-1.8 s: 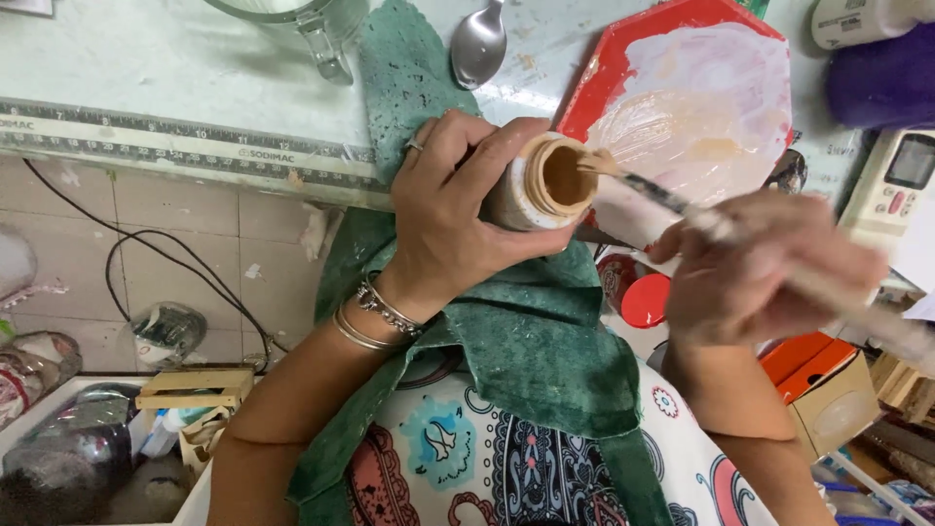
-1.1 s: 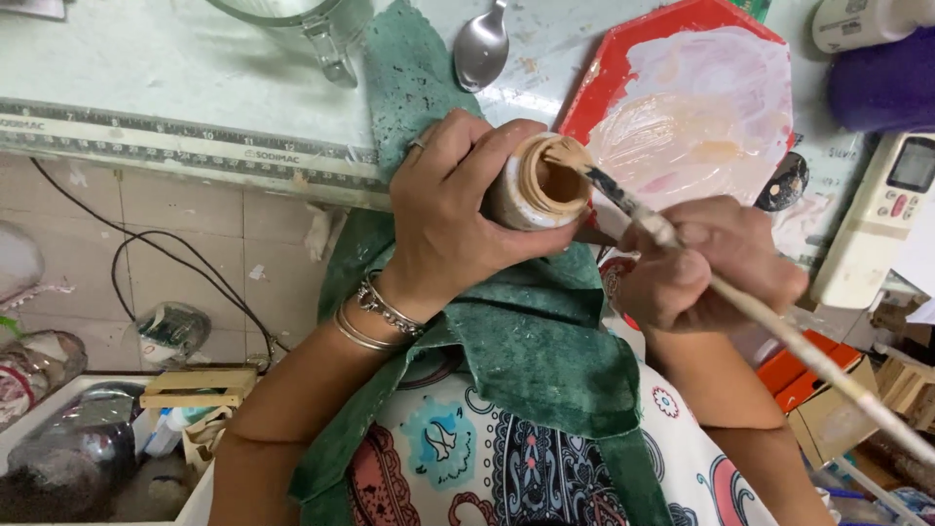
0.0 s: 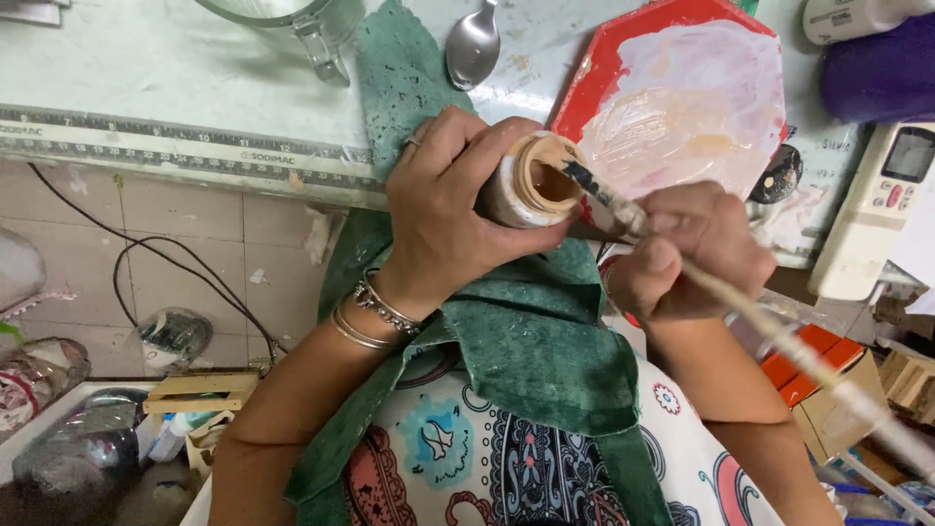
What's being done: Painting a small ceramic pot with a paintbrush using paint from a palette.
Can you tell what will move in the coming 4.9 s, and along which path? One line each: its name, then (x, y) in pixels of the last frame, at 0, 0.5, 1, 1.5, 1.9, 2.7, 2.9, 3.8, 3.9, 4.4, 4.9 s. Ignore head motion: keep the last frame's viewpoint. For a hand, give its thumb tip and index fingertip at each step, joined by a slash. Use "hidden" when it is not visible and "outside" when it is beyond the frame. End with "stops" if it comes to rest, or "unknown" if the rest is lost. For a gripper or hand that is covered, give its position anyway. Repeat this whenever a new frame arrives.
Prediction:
small peach-painted ceramic pot: (529, 180) (527, 182) (523, 184) (526, 163) stops
long wooden paintbrush: (745, 307) (683, 359) (717, 376) (775, 232) (780, 232) (716, 361) (725, 346) (759, 277) (766, 249) (763, 194) (765, 218)
left hand: (577, 197)/(530, 128) (594, 222)/(534, 130) (582, 190)/(535, 131) (549, 133)/(555, 123) (555, 139)/(554, 123) (543, 128)/(554, 125) (548, 132)/(557, 126) (537, 130)/(557, 128) (539, 131)/(556, 128) (531, 169)/(516, 99) (529, 170)/(525, 105)
right hand: (669, 230)/(708, 245) (623, 261)/(640, 268) (646, 282)/(642, 281) (684, 201)/(698, 209) (702, 197)/(718, 210) (642, 254)/(655, 279) (640, 260)/(643, 263) (701, 228)/(707, 237) (718, 209)/(714, 219) (698, 181)/(685, 172) (715, 200)/(706, 187)

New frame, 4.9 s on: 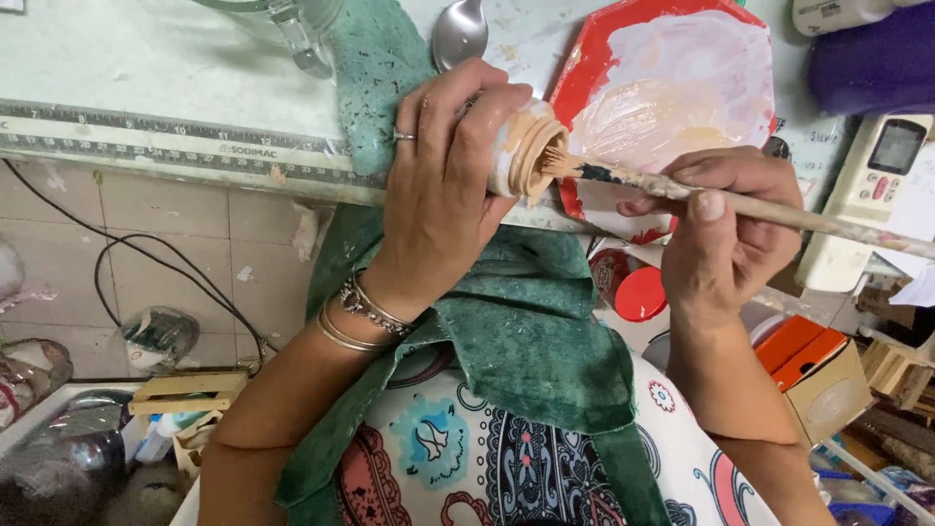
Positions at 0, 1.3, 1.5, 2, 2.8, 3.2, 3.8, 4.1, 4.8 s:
long wooden paintbrush: (760, 209) hidden hidden hidden (741, 169) (718, 94) (707, 67) (717, 93) (734, 118)
left hand: (521, 162)/(517, 94) (536, 171)/(515, 101) (526, 177)/(515, 104) (551, 173)/(513, 109) (470, 150)/(507, 106) (456, 159)/(508, 107) (449, 165)/(499, 100) stops

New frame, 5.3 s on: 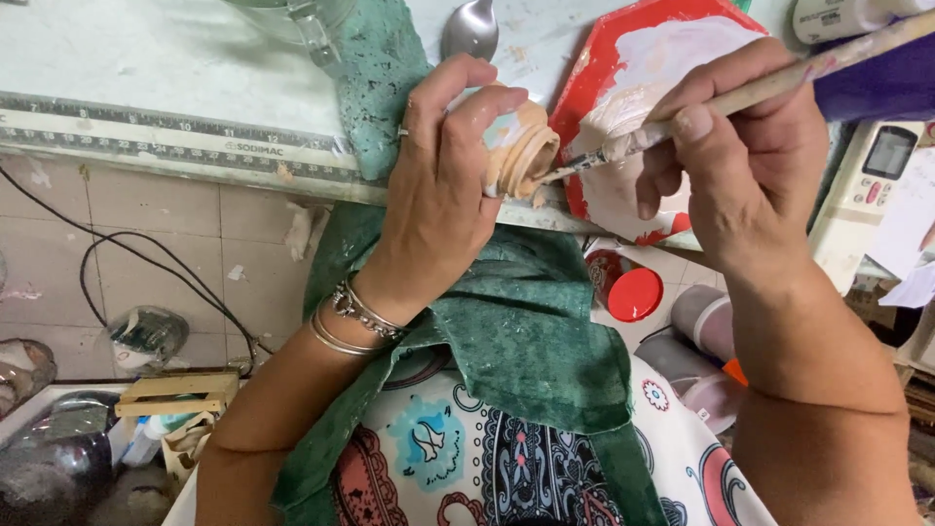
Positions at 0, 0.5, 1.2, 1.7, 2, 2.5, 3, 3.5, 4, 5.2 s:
long wooden paintbrush: (738, 99) (739, 324) (738, 249) (728, 259) stops
left hand: (462, 167)/(510, 101) (463, 149)/(513, 100) (506, 131)/(514, 99) (513, 137)/(517, 103) (513, 138)/(520, 105) (512, 138)/(518, 105) (516, 135)/(519, 103) (513, 136)/(518, 102) (519, 138)/(520, 102) (520, 139)/(520, 104)
right hand: (689, 111)/(676, 108) (627, 254)/(645, 275) (642, 213)/(674, 230) (633, 219)/(657, 244) (647, 222)/(682, 262) (641, 217)/(681, 248) (642, 214)/(671, 217) (636, 223)/(670, 214) (638, 217)/(678, 217) (652, 227)/(685, 228)

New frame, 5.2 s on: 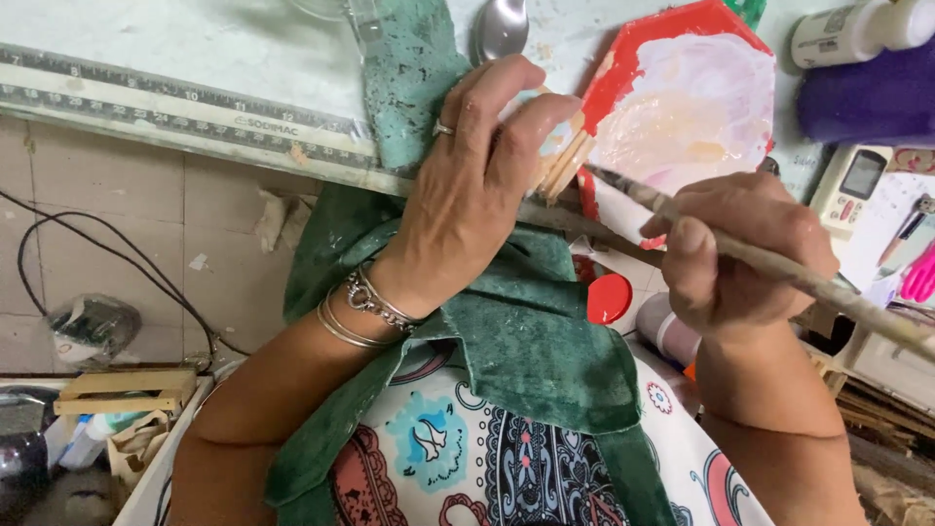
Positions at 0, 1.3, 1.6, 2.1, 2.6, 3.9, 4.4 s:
long wooden paintbrush: (770, 263) (774, 258) (777, 238) (766, 241) (766, 251) (773, 213) (781, 191)
left hand: (554, 135)/(567, 99) (548, 130)/(568, 98) (537, 130)/(562, 97) (522, 126)/(559, 93) (524, 126)/(562, 92) (532, 129)/(563, 95) (541, 133)/(573, 100)
right hand: (691, 227)/(726, 230) (713, 222)/(787, 236) (735, 224)/(709, 220) (700, 217)/(698, 203) (721, 231)/(716, 219) (738, 192)/(729, 203) (711, 179)/(705, 168)

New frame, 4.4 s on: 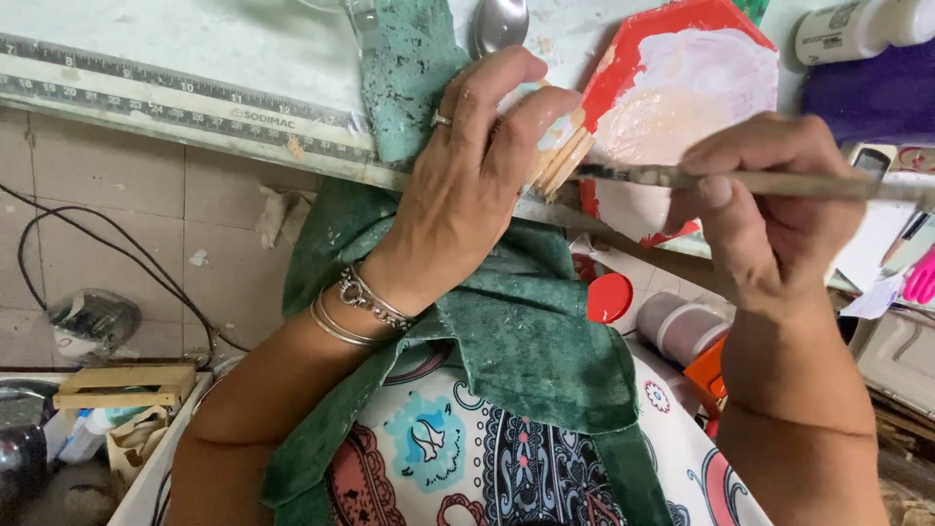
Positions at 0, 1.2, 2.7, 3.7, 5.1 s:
long wooden paintbrush: (782, 184) (773, 106) (768, 287) (770, 278) (785, 227)
left hand: (537, 125)/(569, 91) (527, 118)/(564, 87) (550, 126)/(564, 87) (543, 123)/(567, 85) (499, 126)/(559, 85)
right hand: (711, 172)/(705, 161) (717, 107)/(694, 120) (672, 232)/(674, 223) (684, 227)/(706, 232) (715, 196)/(709, 193)

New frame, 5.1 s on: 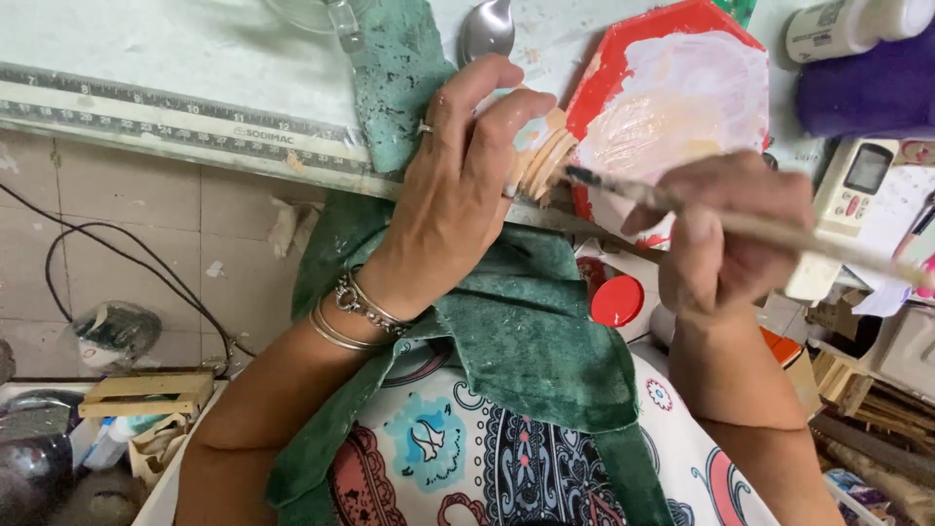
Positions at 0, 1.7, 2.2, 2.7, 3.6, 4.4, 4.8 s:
long wooden paintbrush: (760, 228) hidden hidden hidden (770, 217) (757, 301) (761, 259)
left hand: (484, 136)/(536, 97) (553, 175)/(535, 78) (541, 168)/(523, 85) (528, 160)/(542, 100) (525, 157)/(540, 106) (517, 145)/(549, 105) (541, 145)/(549, 103)
right hand: (691, 200)/(686, 196) outside unknown

